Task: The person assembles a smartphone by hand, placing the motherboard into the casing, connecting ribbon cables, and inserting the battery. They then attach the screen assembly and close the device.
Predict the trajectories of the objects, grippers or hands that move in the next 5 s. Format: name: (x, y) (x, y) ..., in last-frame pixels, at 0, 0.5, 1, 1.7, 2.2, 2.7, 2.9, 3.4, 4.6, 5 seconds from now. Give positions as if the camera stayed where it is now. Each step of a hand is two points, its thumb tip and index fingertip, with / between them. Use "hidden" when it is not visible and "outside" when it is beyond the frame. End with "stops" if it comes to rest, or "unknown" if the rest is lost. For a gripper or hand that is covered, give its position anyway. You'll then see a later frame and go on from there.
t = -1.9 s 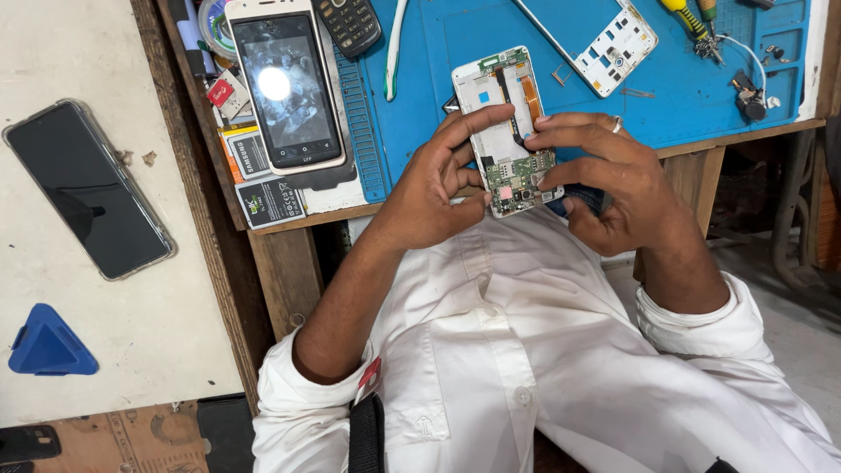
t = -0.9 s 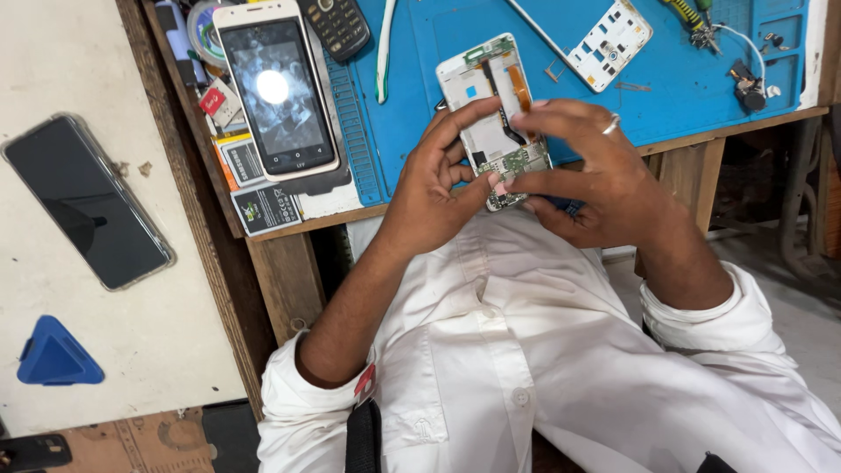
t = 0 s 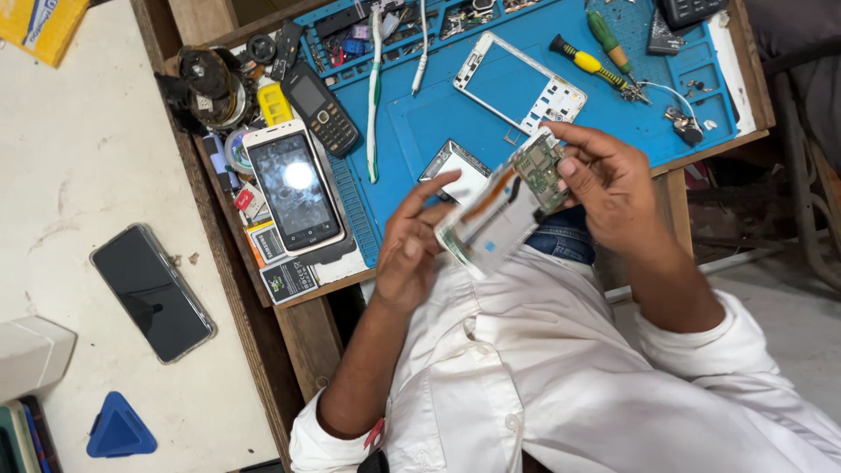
white smartphone with open back: (507, 201) (504, 231) (496, 236) (462, 223) (466, 228) (497, 215) (501, 217) (501, 216) (499, 228) (369, 169)
left hand: (426, 241)/(451, 172) (508, 218)/(517, 182) (492, 215)/(515, 186) (448, 192)/(472, 181) (462, 199)/(479, 192) (503, 222)/(515, 195) (505, 224)/(517, 195) (500, 222)/(512, 190) (496, 220)/(508, 203) (333, 151)/(345, 121)
right hand: (560, 165)/(546, 134) (518, 189)/(501, 169) (534, 197)/(530, 185) (558, 295)/(561, 257) (528, 308)/(531, 302) (531, 206)/(535, 185) (531, 208)/(537, 188) (538, 192)/(538, 178) (501, 195)/(509, 185) (465, 193)/(477, 142)

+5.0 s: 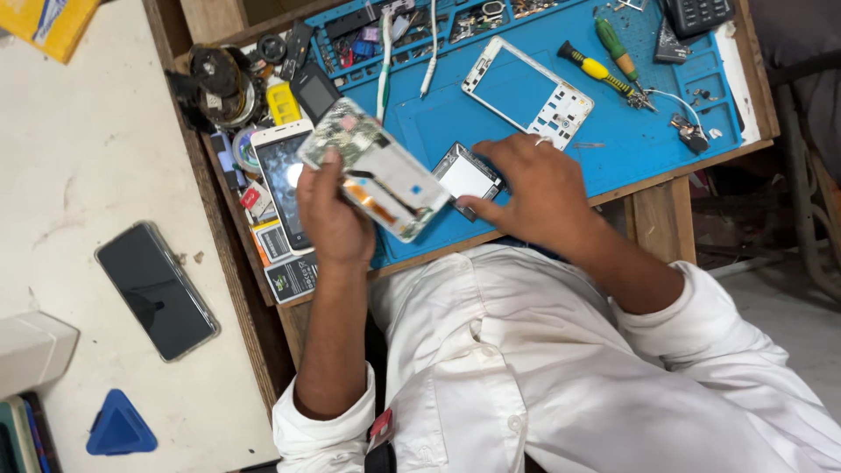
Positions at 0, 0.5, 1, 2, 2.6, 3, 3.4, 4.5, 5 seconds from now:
white smartphone with open back: (374, 171) (388, 178) (419, 187) (443, 187) (443, 196) (447, 204) (462, 193) (469, 200) (484, 198)
black and silver phone battery: (465, 180) (475, 182) (586, 131) (536, 189) (528, 224) (518, 239) (507, 226) (487, 224) (505, 219)
left hand: (340, 152)/(353, 123) (348, 148)/(358, 100) (383, 158)/(391, 104) (406, 164)/(421, 113) (428, 168)/(437, 149) (433, 169)/(442, 163) (446, 169)/(455, 156) (465, 175)/(472, 155) (466, 181)/(478, 156)
right hand: (469, 198)/(482, 149) (469, 187)/(479, 158) (585, 148)/(592, 99) (524, 207)/(511, 154) (499, 240)/(513, 171) (485, 251)/(501, 191) (485, 242)/(499, 177) (482, 239)/(486, 171) (493, 240)/(497, 166)

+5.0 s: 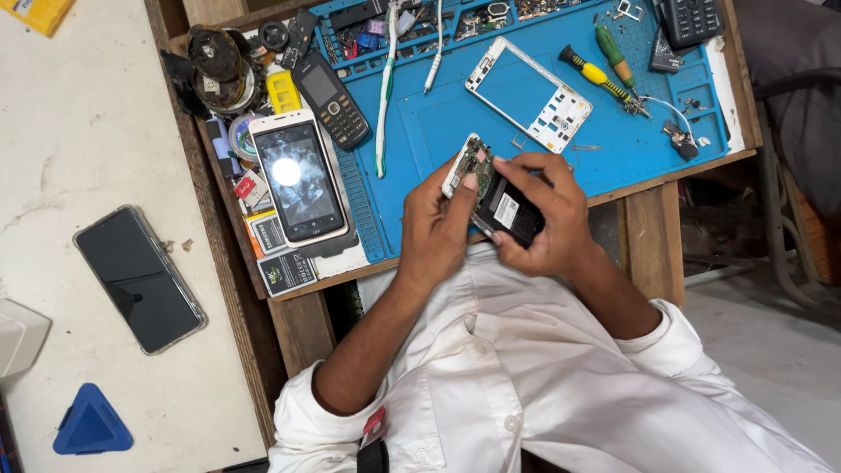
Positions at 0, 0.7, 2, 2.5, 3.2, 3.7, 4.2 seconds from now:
white smartphone with open back: (489, 193) (491, 200) (502, 178) (470, 181) (462, 174) (450, 203) (454, 215)
black and silver phone battery: (514, 210) (523, 206) (527, 196) (500, 197) (488, 184) (457, 219) (459, 232)
white charging cable: (440, 42) (440, 42) (440, 42) (440, 42) (440, 42) (440, 42) (432, 5)
left hand: (473, 177)/(483, 154) (484, 182)/(487, 152) (478, 169)/(489, 147) (427, 160)/(439, 139) (401, 151)/(420, 125) (424, 155)/(446, 159) (433, 165)/(452, 172)
right hand: (497, 234)/(502, 163) (518, 232)/(508, 164) (511, 227)/(507, 155) (485, 228)/(487, 156) (490, 209)/(489, 144) (493, 142)/(485, 114) (424, 91)/(409, 79)

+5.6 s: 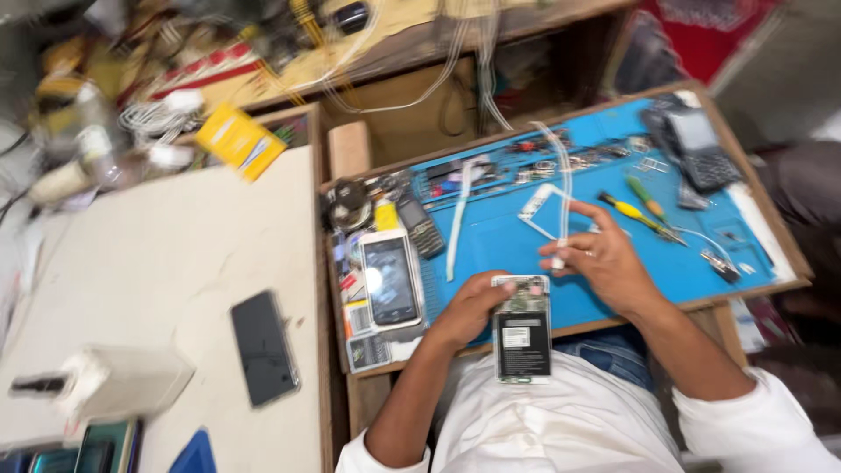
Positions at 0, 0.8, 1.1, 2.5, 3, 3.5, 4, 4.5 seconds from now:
white smartphone with open back: (522, 328) (535, 332) (534, 330) (514, 294) (512, 274) stops
black and silver phone battery: (523, 344) (537, 349) (534, 349) (523, 305) (524, 280) (525, 285) (527, 287) (533, 287)
white charging cable: (566, 204) (563, 229) (551, 226) (459, 215) (434, 210) (427, 217) (424, 221) (433, 216)
left hand: (514, 289)/(527, 296) (527, 294)/(544, 298) (526, 293)/(544, 300) (485, 264)/(504, 261) (478, 256)/(488, 246) (481, 268)/(483, 241) (480, 279)/(481, 247) (489, 274)/(487, 238)
right hand: (558, 249)/(559, 220) (549, 256)/(547, 248) (544, 263)/(544, 251) (526, 296)/(535, 255) (512, 310)/(517, 272) (518, 317)/(519, 277) (518, 317)/(522, 273) (521, 316)/(519, 251)

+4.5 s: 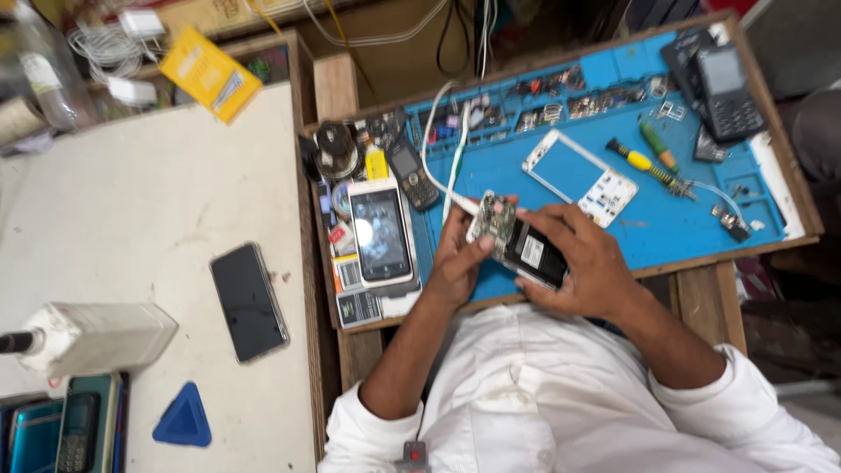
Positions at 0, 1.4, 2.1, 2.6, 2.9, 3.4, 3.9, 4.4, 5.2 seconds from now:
white smartphone with open back: (520, 240) (601, 206) (560, 227) (560, 226) (560, 227) (553, 229) (549, 218) (542, 210) (539, 203)
white charging cable: (428, 171) (554, 97) (493, 125) (487, 132) (479, 140) (473, 142) (476, 137) (456, 135) (454, 132)
left hand: (489, 238)/(488, 197) (502, 183)/(499, 157) (521, 210)/(522, 205) (530, 216)/(526, 199) (534, 220)/(536, 200) (532, 224)/(535, 204) (533, 216)/(534, 198) (525, 211)/(520, 190) (521, 204)/(518, 189)
right hand: (523, 282)/(524, 212) (631, 234)/(568, 187) (600, 244)/(532, 215) (600, 238)/(533, 205) (601, 236)/(532, 212) (583, 230)/(543, 208) (566, 228)/(565, 216) (559, 230)/(568, 210) (563, 227)/(563, 203)

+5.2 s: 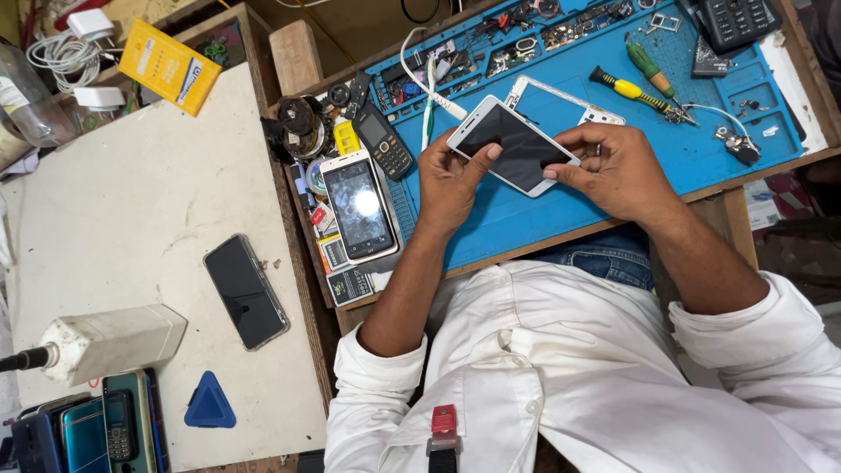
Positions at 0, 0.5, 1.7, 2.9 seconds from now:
white smartphone with open back: (514, 146) (510, 148) (515, 157) (489, 150)
white charging cable: (414, 81) (417, 84) (434, 71) (395, 77)
left hand: (496, 150)/(491, 135) (494, 155)/(490, 134) (494, 152)/(496, 137) (470, 146)/(467, 131)
right hand: (540, 168)/(538, 143) (543, 172)/(542, 144) (533, 169)/(529, 156) (535, 357)/(528, 329)

